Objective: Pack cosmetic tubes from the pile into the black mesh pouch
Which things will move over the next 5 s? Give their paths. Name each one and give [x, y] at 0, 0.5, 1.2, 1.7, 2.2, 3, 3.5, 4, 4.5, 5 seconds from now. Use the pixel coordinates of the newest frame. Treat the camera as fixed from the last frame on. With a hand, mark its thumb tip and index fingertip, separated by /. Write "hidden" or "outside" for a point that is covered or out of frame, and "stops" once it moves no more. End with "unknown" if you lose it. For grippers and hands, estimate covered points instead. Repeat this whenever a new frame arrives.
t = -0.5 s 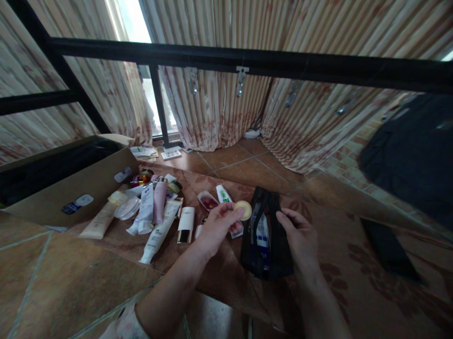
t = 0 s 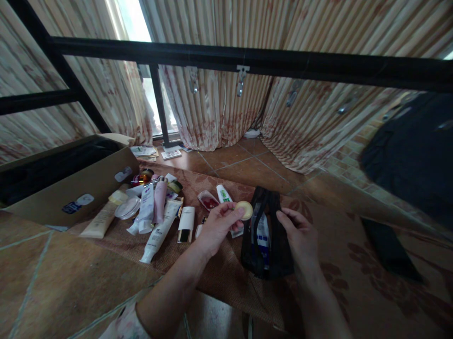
left hand: [247, 210]/[243, 210] [246, 208]/[243, 213] [248, 211]/[246, 211] [248, 212]/[245, 212] [249, 215]/[247, 209] [251, 218]/[248, 208] stops

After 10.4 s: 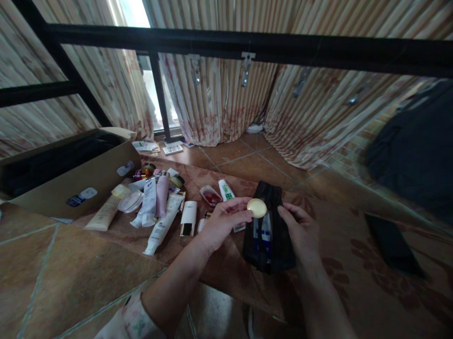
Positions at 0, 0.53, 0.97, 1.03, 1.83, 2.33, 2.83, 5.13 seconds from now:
left hand: [255, 213]/[255, 202] [255, 214]/[255, 201] [254, 211]/[256, 203] [254, 210]/[256, 204] [255, 212]/[255, 201] [256, 211]/[257, 205] [262, 215]/[260, 208] [122, 191]/[111, 182]

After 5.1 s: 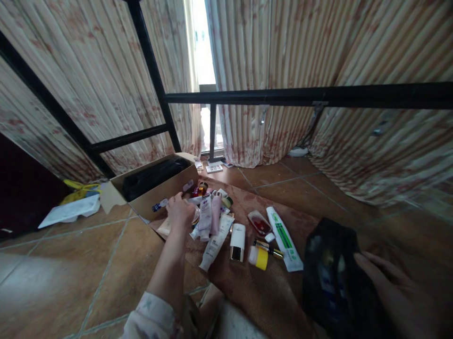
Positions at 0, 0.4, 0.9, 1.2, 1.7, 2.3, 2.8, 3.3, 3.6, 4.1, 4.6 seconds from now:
small frosted jar with pale gold lid: hidden hidden [246, 209] [281, 224] [303, 237] [304, 238] [301, 237] [266, 224] [251, 216] [243, 213] [242, 214]
white tube with purple print: [205, 215] [205, 215] [205, 215] [205, 215] [205, 215] [205, 215] [205, 215] [205, 215] [205, 215] [205, 215] [209, 200]
black mesh pouch: hidden [337, 278] [340, 281] [342, 279] [346, 280] [345, 279] [345, 278] [345, 279] stops
left hand: [188, 203]/[181, 195] [188, 205]/[184, 202] [251, 213]/[247, 203] [291, 234]/[285, 216] [307, 244]/[307, 229] [307, 246]/[305, 228] [303, 246]/[301, 227] [270, 232]/[269, 226] [251, 221]/[250, 214] [246, 216]/[243, 211] [220, 207]/[207, 206]

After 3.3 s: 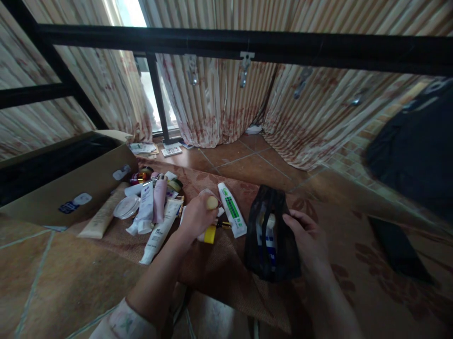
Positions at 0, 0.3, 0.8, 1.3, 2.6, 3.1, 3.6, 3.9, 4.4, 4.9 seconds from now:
small frosted jar with pale gold lid: [211, 202] [197, 197] [190, 196] stops
white tube with purple print: [146, 207] [146, 207] [146, 207] [149, 188] [235, 212] [241, 226] [239, 227] [239, 223] [242, 223] [235, 213]
left hand: [216, 209]/[215, 203] [199, 202]/[198, 195] [194, 198]/[192, 194] [162, 193]/[148, 195] [234, 199]/[240, 203] [243, 213]/[243, 212] [240, 214]/[241, 213] [239, 221]/[240, 217] [237, 232]/[239, 229] [242, 215]/[242, 214]

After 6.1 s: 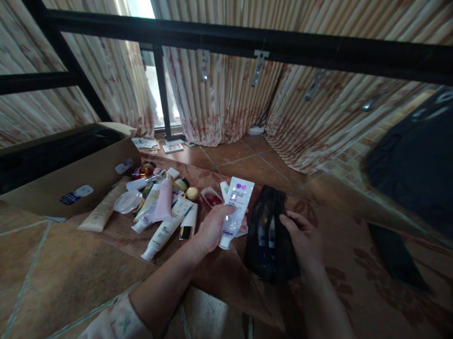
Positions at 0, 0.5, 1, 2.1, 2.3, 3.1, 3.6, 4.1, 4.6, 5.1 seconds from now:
left hand: [236, 210]/[246, 213] [234, 210]/[243, 216] [235, 209]/[243, 217] [233, 209]/[242, 215] [233, 209]/[242, 214] [233, 206]/[242, 211] [225, 197]/[243, 207] [230, 198]/[248, 206] [228, 196]/[248, 204] [232, 197]/[245, 206]

